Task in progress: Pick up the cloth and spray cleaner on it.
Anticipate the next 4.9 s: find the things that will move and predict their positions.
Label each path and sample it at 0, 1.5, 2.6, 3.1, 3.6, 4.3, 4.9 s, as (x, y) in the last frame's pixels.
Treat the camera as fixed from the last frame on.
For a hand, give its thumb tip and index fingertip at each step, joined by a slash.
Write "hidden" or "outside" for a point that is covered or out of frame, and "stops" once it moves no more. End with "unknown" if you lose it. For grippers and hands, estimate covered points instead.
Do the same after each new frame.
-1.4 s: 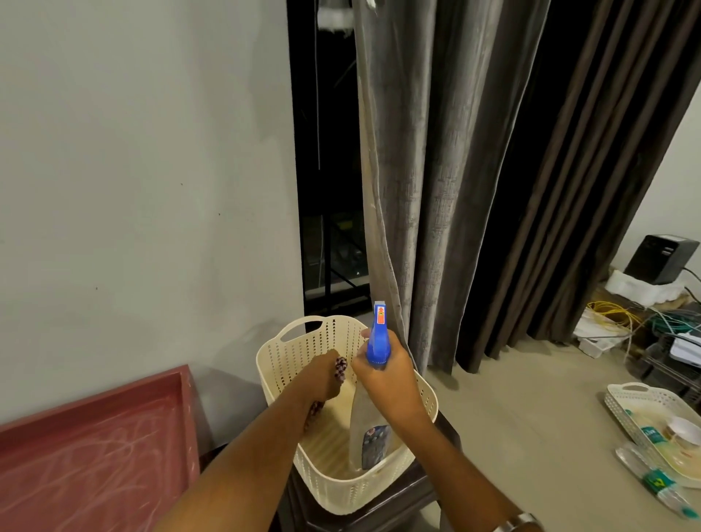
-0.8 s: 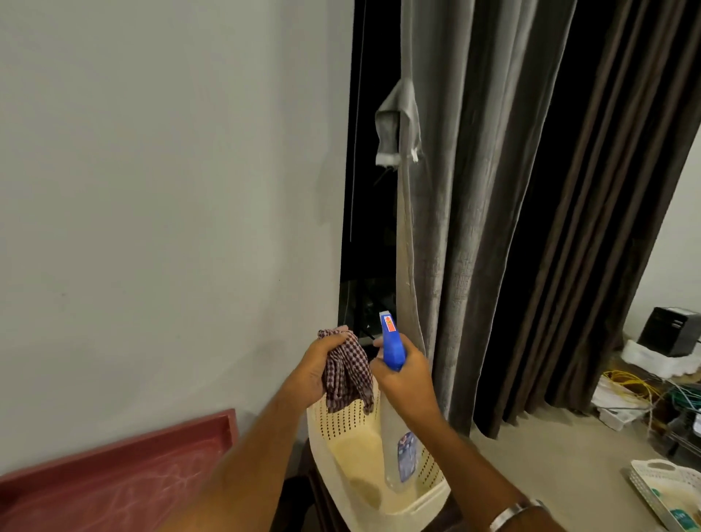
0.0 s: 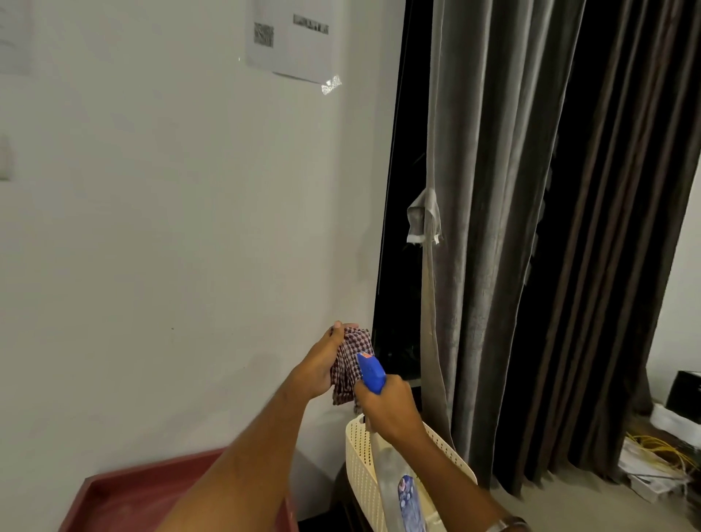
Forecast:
checkered cloth: (349, 364) (349, 362) (353, 376) (352, 383) (365, 398) (392, 398) (401, 427)
clear spray bottle with blue nozzle: (391, 461) (406, 481) outside outside outside (429, 463) (429, 446)
left hand: (337, 324)/(356, 334) (333, 316)/(353, 324) (340, 331)/(360, 339) (339, 337)/(358, 346) (353, 349)/(372, 359) (392, 353)/(403, 363) (394, 389)/(401, 392)
right hand: (356, 384)/(364, 389) (367, 403)/(377, 407) (376, 438)/(385, 452) (378, 456)/(388, 473) (384, 448)/(391, 462) (405, 384)/(413, 394) (418, 387)/(428, 392)

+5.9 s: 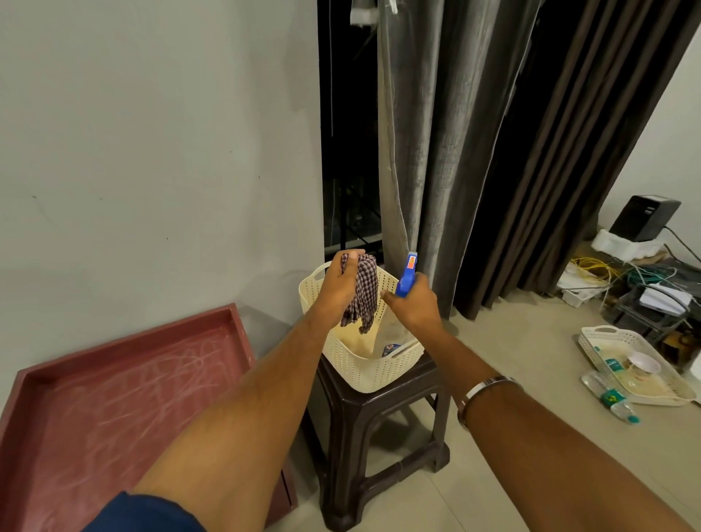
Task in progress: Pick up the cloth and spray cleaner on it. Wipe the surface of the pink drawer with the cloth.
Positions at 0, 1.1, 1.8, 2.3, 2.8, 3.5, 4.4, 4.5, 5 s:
checkered cloth: (363, 292) (265, 336) (204, 433) (227, 404) (244, 389) (245, 371) (242, 361) (242, 360) (247, 365)
left hand: (352, 251)/(358, 252) (246, 272)/(266, 284) (185, 395)/(196, 394) (171, 450)/(172, 439) (156, 455)/(150, 444) (140, 464)/(121, 439) stops
right hand: (381, 292)/(406, 276) (260, 317)/(274, 314) (202, 406)/(191, 406) (218, 393)/(233, 374) (233, 402)/(241, 387) (236, 381)/(246, 347) (234, 375)/(244, 342) (235, 375)/(245, 343) (240, 379)/(248, 346)

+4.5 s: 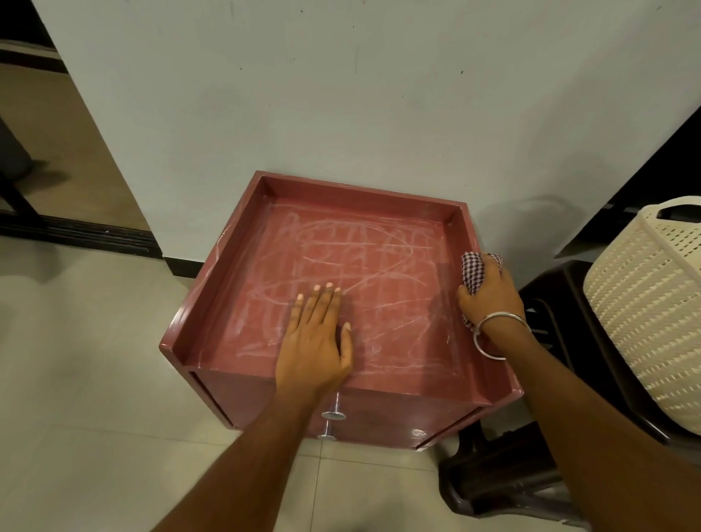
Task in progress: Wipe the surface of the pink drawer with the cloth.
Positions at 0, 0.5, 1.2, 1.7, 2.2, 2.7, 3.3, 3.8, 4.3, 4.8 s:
checkered cloth: (474, 274) (477, 283) (468, 255) (462, 245) (467, 247) (493, 341) (486, 322) (470, 262) (460, 222) (453, 212)
right hand: (460, 287)/(485, 256) (462, 295)/(487, 261) (452, 262)/(475, 239) (454, 246)/(474, 226) (457, 256)/(473, 237) (483, 348)/(507, 311) (476, 325)/(501, 295) (460, 262)/(480, 241) (451, 226)/(472, 207) (455, 210)/(466, 204)

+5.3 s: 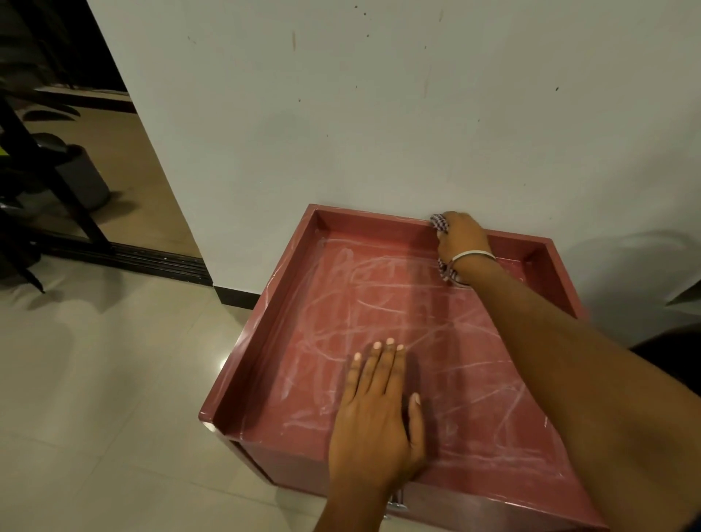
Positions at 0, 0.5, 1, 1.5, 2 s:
checkered cloth: (441, 236) (457, 237) (425, 233) (377, 226) (433, 233)
right hand: (444, 233)/(445, 223) (461, 235)/(462, 221) (427, 234)/(426, 219) (379, 227)/(380, 212) (439, 238)/(443, 215)

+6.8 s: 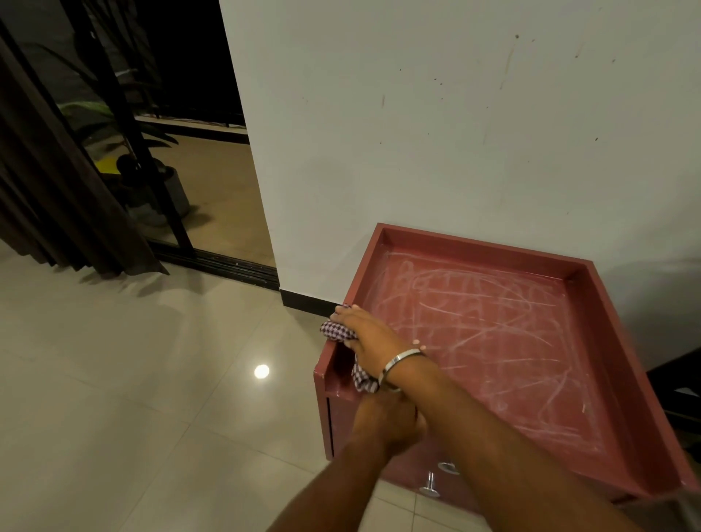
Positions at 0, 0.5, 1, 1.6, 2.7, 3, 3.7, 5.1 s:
checkered cloth: (345, 342) (435, 333) (409, 363) (378, 357) (374, 326) (370, 309) (380, 313) (378, 268)
right hand: (351, 334)/(337, 305) (448, 332)/(449, 303) (366, 362)/(381, 325) (378, 362)/(391, 324) (336, 343)/(364, 300) (347, 332)/(371, 286) (386, 304)/(398, 279) (382, 261)/(387, 246)

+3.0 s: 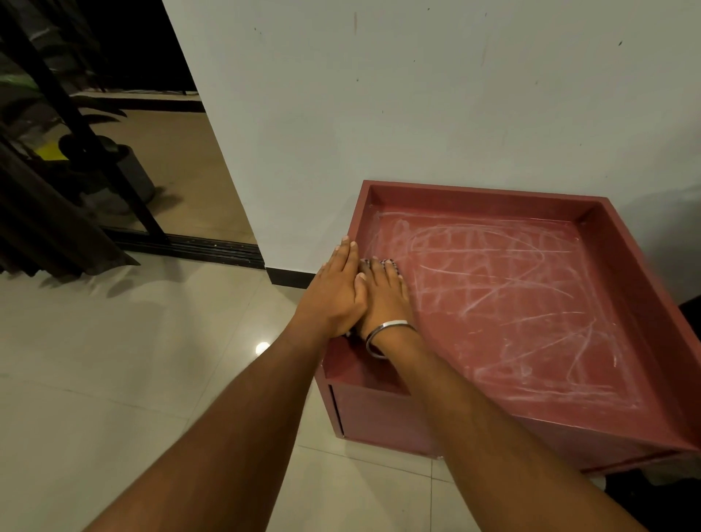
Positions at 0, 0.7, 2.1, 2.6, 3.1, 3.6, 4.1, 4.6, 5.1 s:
checkered cloth: (367, 280) (379, 284) (369, 232) (374, 218) (399, 232) (397, 250) (413, 280) (411, 314) (419, 338)
left hand: (361, 273)/(352, 241) (361, 265)/(354, 234) (367, 241)/(361, 213) (369, 230)/(363, 203) (370, 233)/(363, 204) (367, 247)/(357, 215) (363, 270)/(351, 234) (359, 289)/(347, 251) (358, 303)/(346, 262)
right hand: (344, 309)/(365, 254) (384, 272)/(395, 242) (373, 224)/(377, 207) (374, 215)/(376, 201) (399, 223)/(403, 204) (401, 243)/(410, 218) (413, 274)/(420, 246) (416, 310)/(417, 274) (427, 335)/(430, 296)

